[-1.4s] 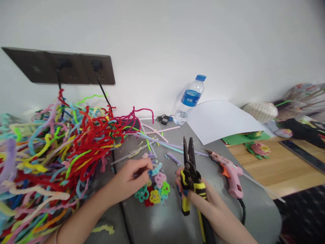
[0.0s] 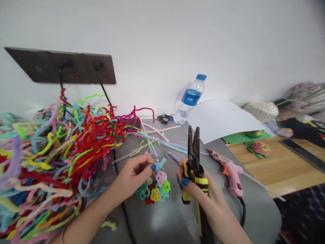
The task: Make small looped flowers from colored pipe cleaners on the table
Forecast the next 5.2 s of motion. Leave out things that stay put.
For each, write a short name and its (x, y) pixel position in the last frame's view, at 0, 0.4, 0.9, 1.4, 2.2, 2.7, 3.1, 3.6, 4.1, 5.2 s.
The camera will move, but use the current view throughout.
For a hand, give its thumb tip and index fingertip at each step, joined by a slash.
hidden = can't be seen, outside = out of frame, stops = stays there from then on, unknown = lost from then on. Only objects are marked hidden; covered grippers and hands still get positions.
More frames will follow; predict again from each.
yellow and black pliers: (195, 173) (185, 199) (182, 199) (181, 200) (194, 183) (183, 174) (179, 165) stops
small twisted light blue pipe cleaner: (159, 165) (159, 165) (157, 166) (158, 167) (162, 159) (155, 163) (155, 165) (158, 170) (156, 169) (154, 168)
left hand: (157, 167)/(151, 175) (156, 164)/(151, 174) (154, 166)/(149, 175) (154, 168)/(149, 177) (158, 161)/(157, 168) (145, 167)/(155, 167) (144, 165)/(151, 166) (151, 173)/(151, 179) (151, 171)/(148, 177) (155, 167)/(151, 175)
right hand: (181, 179)/(179, 171) (182, 220)/(178, 209) (180, 221)/(180, 213) (181, 224)/(178, 213) (190, 189)/(182, 180) (182, 182)/(183, 168) (174, 167)/(180, 154) (162, 168)/(159, 167) (167, 158)/(167, 169) (159, 170)/(157, 172)

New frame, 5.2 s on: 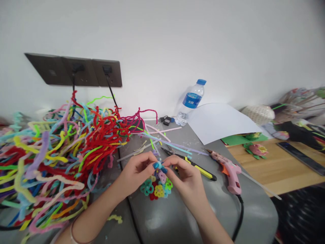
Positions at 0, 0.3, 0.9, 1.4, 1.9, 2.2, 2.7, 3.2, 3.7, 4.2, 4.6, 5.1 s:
yellow and black pliers: (183, 160) (183, 160) (183, 160) (183, 160) (183, 160) (183, 160) (183, 160) (183, 160) (182, 165) (199, 173) (193, 189) (181, 191)
left hand: (160, 163)/(156, 171) (159, 160)/(158, 168) (158, 163)/(156, 168) (161, 166)/(158, 164) (162, 169)/(158, 170) (160, 161)/(153, 164) (162, 164)/(154, 168) (162, 165)/(154, 168) (159, 160)/(154, 163) (157, 158)/(154, 162) stops
right hand: (163, 167)/(162, 168) (165, 165)/(163, 167) (162, 165)/(161, 169) (163, 161)/(165, 170) (166, 164)/(168, 180) (186, 171)/(188, 164) (179, 174)/(176, 169) (199, 147)/(199, 157) (187, 175)/(189, 162) (208, 191)/(204, 170) (196, 210)/(184, 189) (188, 218)/(171, 192)

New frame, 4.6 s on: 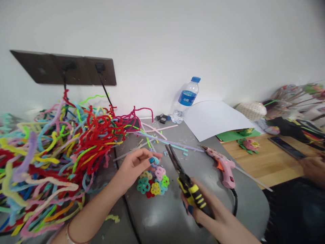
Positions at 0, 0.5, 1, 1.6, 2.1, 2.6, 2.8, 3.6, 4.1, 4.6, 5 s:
yellow and black pliers: (187, 186) (176, 187) (175, 188) (177, 188) (179, 188) (187, 183) (186, 183) (184, 177) (186, 176) (200, 179) (180, 178)
small twisted light blue pipe cleaner: (156, 161) (154, 159) (154, 159) (154, 159) (154, 158) (136, 151) (134, 159) (134, 159) (134, 159) hidden hidden
light blue pipe cleaner: (169, 144) (169, 144) (169, 144) (169, 144) (169, 144) (169, 144) (169, 144) (167, 143) (164, 134) (169, 129) (174, 134)
left hand: (155, 158)/(152, 162) (155, 156)/(152, 159) (154, 157)/(150, 159) (154, 157)/(151, 159) (153, 156)/(150, 159) (134, 152)/(134, 154) (132, 156)/(132, 159) (138, 136)/(143, 135) (138, 133)/(140, 138) (149, 147)/(154, 155) (149, 154)/(152, 165)
right hand: (191, 206)/(180, 185) (183, 214)/(167, 189) (181, 212)/(166, 188) (180, 207)/(169, 187) (184, 208)/(176, 182) (192, 197)/(188, 178) (192, 196)/(189, 175) (190, 187)/(188, 166) (194, 189)/(189, 169) (203, 195)/(194, 173) (185, 192)/(171, 172)

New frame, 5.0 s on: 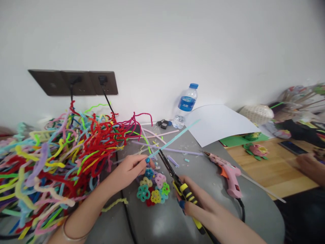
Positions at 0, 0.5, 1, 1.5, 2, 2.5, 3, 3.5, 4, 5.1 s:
yellow and black pliers: (180, 186) (180, 183) (171, 169) (170, 150) (159, 147) stops
light blue pipe cleaner: (172, 140) (168, 147) (148, 148) (135, 145) (143, 154) (150, 166) (152, 159) (154, 160) (153, 159) (159, 175)
left hand: (149, 160)/(152, 171) (149, 162)/(150, 174) (143, 153)/(145, 165) (141, 151)/(148, 150) (150, 161)/(152, 170) (156, 173)/(152, 176) (150, 158)/(148, 158) (152, 161)/(151, 165) (151, 159)/(147, 162) (160, 177)/(158, 176)
right hand: (184, 201)/(171, 179) (182, 194)/(173, 191) (169, 178)/(164, 173) (168, 156)/(172, 149) (156, 140)/(153, 137) (149, 158)/(153, 160) (163, 157)/(163, 163) (163, 157)/(162, 160) (160, 162)/(160, 167) (163, 171)/(165, 177)

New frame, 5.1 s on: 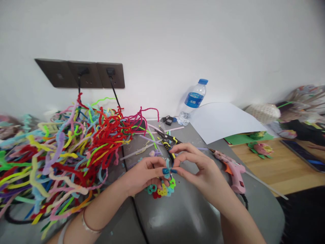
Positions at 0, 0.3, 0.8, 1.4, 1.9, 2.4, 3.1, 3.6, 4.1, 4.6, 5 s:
light blue pipe cleaner: (168, 169) (169, 171) (170, 178) (178, 184) (174, 173) (172, 171) (174, 176) (172, 163) (181, 186) (161, 164) (167, 167)
left hand: (171, 170)/(166, 170) (169, 163)/(164, 168) (176, 176)/(172, 180) (185, 188)/(176, 182) (174, 171)/(169, 169) (176, 176)/(171, 170) (177, 182)/(174, 173) (171, 162)/(169, 172) (178, 186)/(173, 195) (164, 167)/(161, 177) (166, 167)/(166, 174)
right hand: (172, 164)/(175, 171) (175, 163)/(177, 169) (172, 173)/(176, 179) (182, 178)/(183, 184) (182, 170)/(183, 176) (182, 170)/(181, 173) (177, 173)/(176, 181) (178, 164)/(176, 169) (175, 178)/(175, 183) (167, 163)/(165, 167) (173, 163)/(170, 167)

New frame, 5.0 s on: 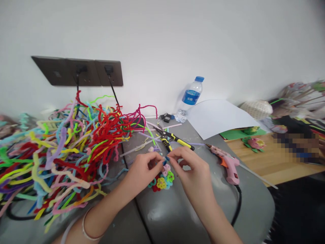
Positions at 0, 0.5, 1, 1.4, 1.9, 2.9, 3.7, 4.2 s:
light blue pipe cleaner: (165, 161) (161, 157) (165, 150) (165, 150) (165, 153) (168, 161) (177, 179) (175, 166)
left hand: (165, 162)/(165, 168) (157, 156)/(158, 162) (162, 153)/(165, 160) (160, 156)/(166, 156) (163, 153)/(164, 162) (167, 168)/(165, 170) (176, 182)/(173, 187) (172, 166)/(169, 169)
right hand: (171, 157)/(168, 161) (166, 156)/(164, 158) (170, 154)/(168, 156) (166, 154)/(166, 160) (170, 155)/(170, 160) (171, 164)/(172, 169) (177, 173)/(177, 176) (181, 157)/(180, 162)

